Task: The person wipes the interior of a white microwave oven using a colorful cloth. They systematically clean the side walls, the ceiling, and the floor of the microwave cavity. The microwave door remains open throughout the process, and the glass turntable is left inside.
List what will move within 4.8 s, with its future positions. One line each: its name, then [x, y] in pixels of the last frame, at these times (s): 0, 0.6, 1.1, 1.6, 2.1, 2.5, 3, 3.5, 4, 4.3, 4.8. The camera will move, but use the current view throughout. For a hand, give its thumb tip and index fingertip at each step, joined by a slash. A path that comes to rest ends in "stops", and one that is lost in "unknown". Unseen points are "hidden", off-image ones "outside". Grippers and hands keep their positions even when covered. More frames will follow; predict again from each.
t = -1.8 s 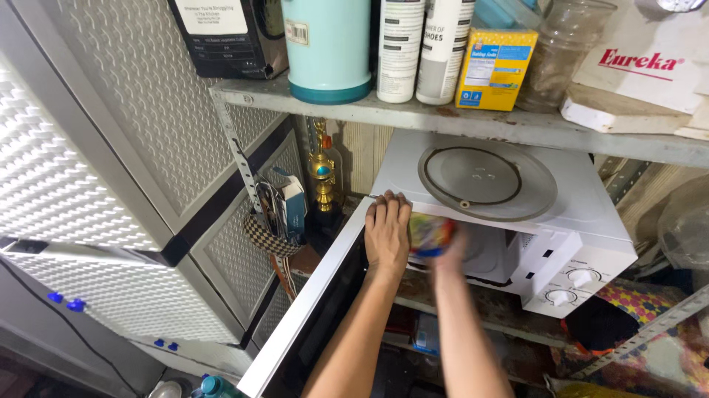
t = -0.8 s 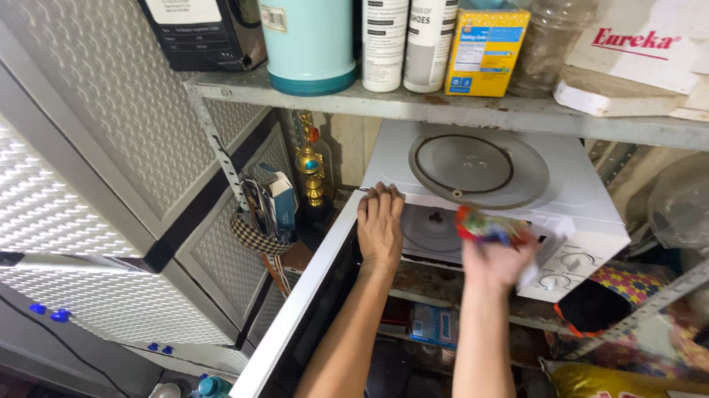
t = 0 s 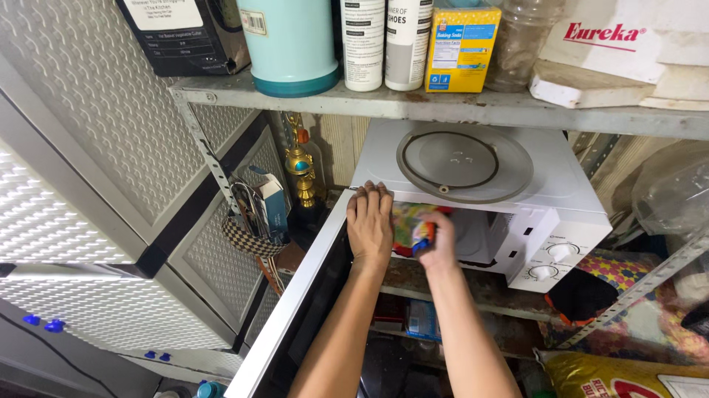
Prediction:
colorful cloth with black back and red trim: [417, 228] [472, 229] [409, 242] [462, 218] [460, 252] [424, 246] [413, 242] [468, 226] [408, 227] [441, 222] [405, 248]
right hand: [427, 213]/[424, 211] [464, 215]/[461, 208] [382, 259]/[387, 239] [438, 206]/[449, 194] [436, 256]/[447, 251] [410, 260]/[417, 254] [385, 248]/[391, 230] [440, 213]/[456, 202] [380, 221]/[390, 202] [426, 199]/[434, 194] [368, 256]/[375, 239]

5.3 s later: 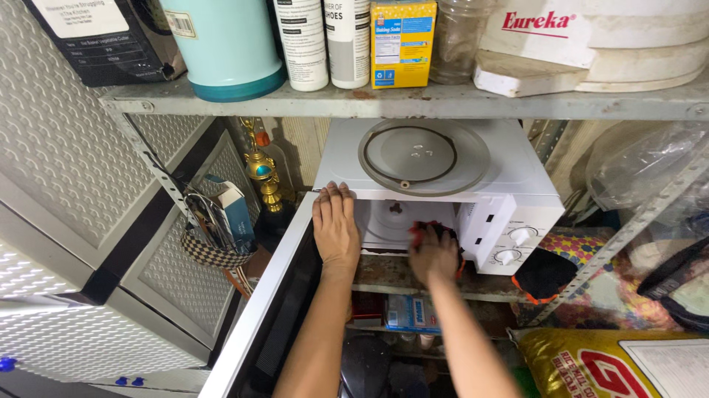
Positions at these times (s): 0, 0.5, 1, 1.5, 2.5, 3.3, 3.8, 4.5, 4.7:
colorful cloth with black back and red trim: [436, 241] [441, 250] [423, 249] [431, 222] [435, 231] [432, 252] [449, 275] [472, 223] [479, 244]
left hand: [344, 211]/[340, 184] [342, 210]/[338, 184] [344, 212]/[338, 185] [345, 212]/[338, 183] [348, 213]/[338, 184] [349, 217]/[344, 183] [438, 282]/[438, 279] [493, 232]/[472, 211] [480, 262]/[481, 235]
right hand: [413, 246]/[424, 230] [417, 253]/[429, 237] [403, 254]/[414, 235] [405, 209]/[419, 193] [410, 224]/[419, 219] [412, 262]/[415, 239] [467, 258]/[456, 253] [526, 200]/[525, 180] [523, 202]/[522, 182]

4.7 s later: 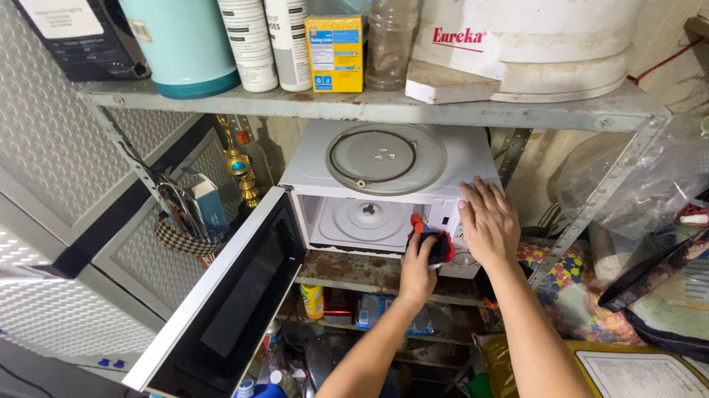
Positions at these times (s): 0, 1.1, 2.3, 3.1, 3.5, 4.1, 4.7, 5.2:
colorful cloth with black back and red trim: [433, 242] [398, 217] [343, 217] [320, 221] [333, 213] [322, 214] [309, 215] [308, 217]
left hand: [434, 260]/[434, 233] [411, 226]/[408, 218] [358, 227]/[346, 207] [351, 243]/[346, 225] [331, 218]/[326, 200] [336, 190]/[329, 178] [312, 226]/[311, 214] [318, 235]/[314, 208]

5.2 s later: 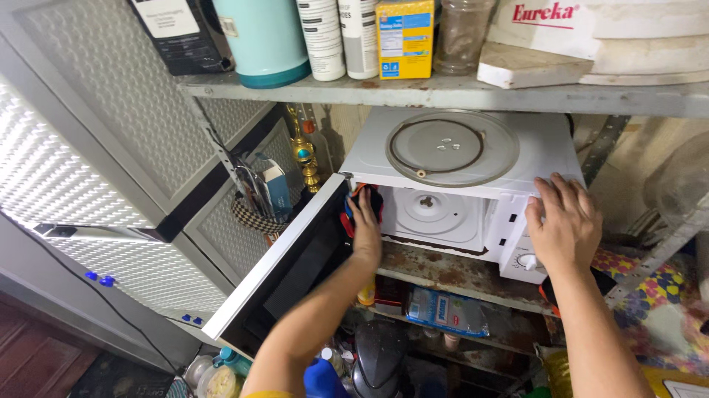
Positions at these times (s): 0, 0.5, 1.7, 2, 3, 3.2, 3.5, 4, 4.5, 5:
colorful cloth with black back and red trim: [362, 208] [365, 210] [375, 193] [468, 210] [401, 224] [448, 242] [390, 200] [414, 206] [435, 212] [412, 207]
left hand: [371, 226]/[369, 200] [371, 216]/[362, 220] [399, 205]/[359, 184] [489, 239]/[472, 193] [423, 239]/[415, 219] [458, 262]/[465, 242] [402, 206]/[394, 209] [444, 203]/[434, 202] [456, 217]/[449, 207] [416, 209]/[408, 195]

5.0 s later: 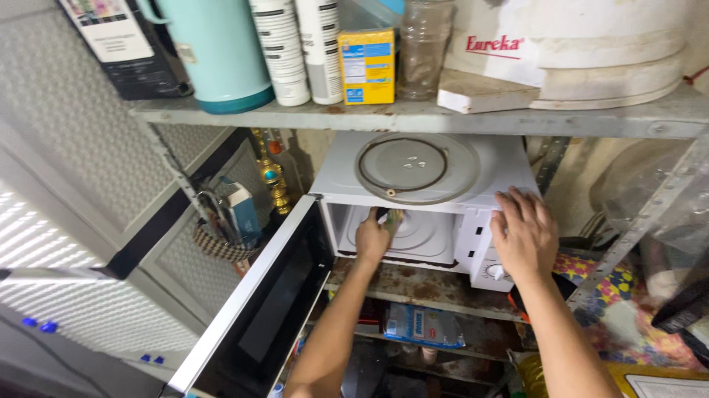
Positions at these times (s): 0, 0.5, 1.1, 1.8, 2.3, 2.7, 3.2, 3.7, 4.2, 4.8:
colorful cloth with black back and red trim: [385, 221] [435, 271] [358, 218] [386, 214] [393, 221] [399, 228] [422, 227] [368, 210] [433, 217] [355, 228]
left hand: [389, 223]/[381, 209] [432, 255]/[428, 262] [333, 209]/[346, 192] [369, 190]/[382, 180] [411, 175]/[428, 168] [373, 213]/[395, 200] [390, 220]/[416, 206] [345, 188]/[362, 172] [411, 183]/[435, 177] [327, 219]/[350, 201]

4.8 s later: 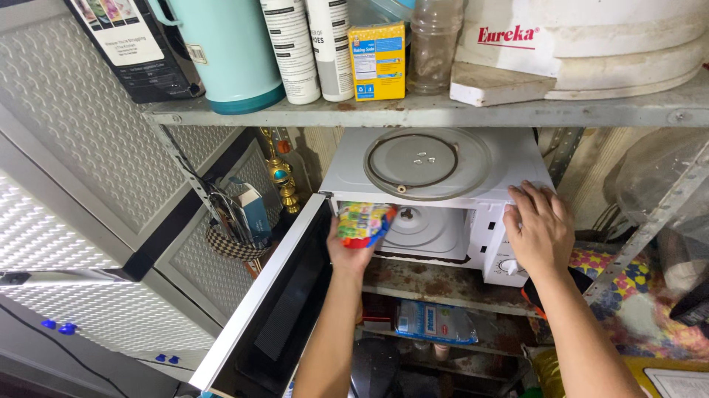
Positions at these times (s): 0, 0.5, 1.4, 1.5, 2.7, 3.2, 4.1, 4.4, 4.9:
colorful cloth with black back and red trim: [363, 224] [362, 225] [381, 226] [402, 228] [429, 226] [377, 222] [371, 220] [390, 245] [375, 232]
left hand: [335, 216]/[357, 197] [373, 233]/[364, 218] [403, 240]/[390, 224] [423, 242]/[411, 225] [445, 237]/[444, 218] [386, 233]/[375, 219] [400, 207]/[393, 200] [404, 245]/[397, 243] [382, 237]/[380, 228]

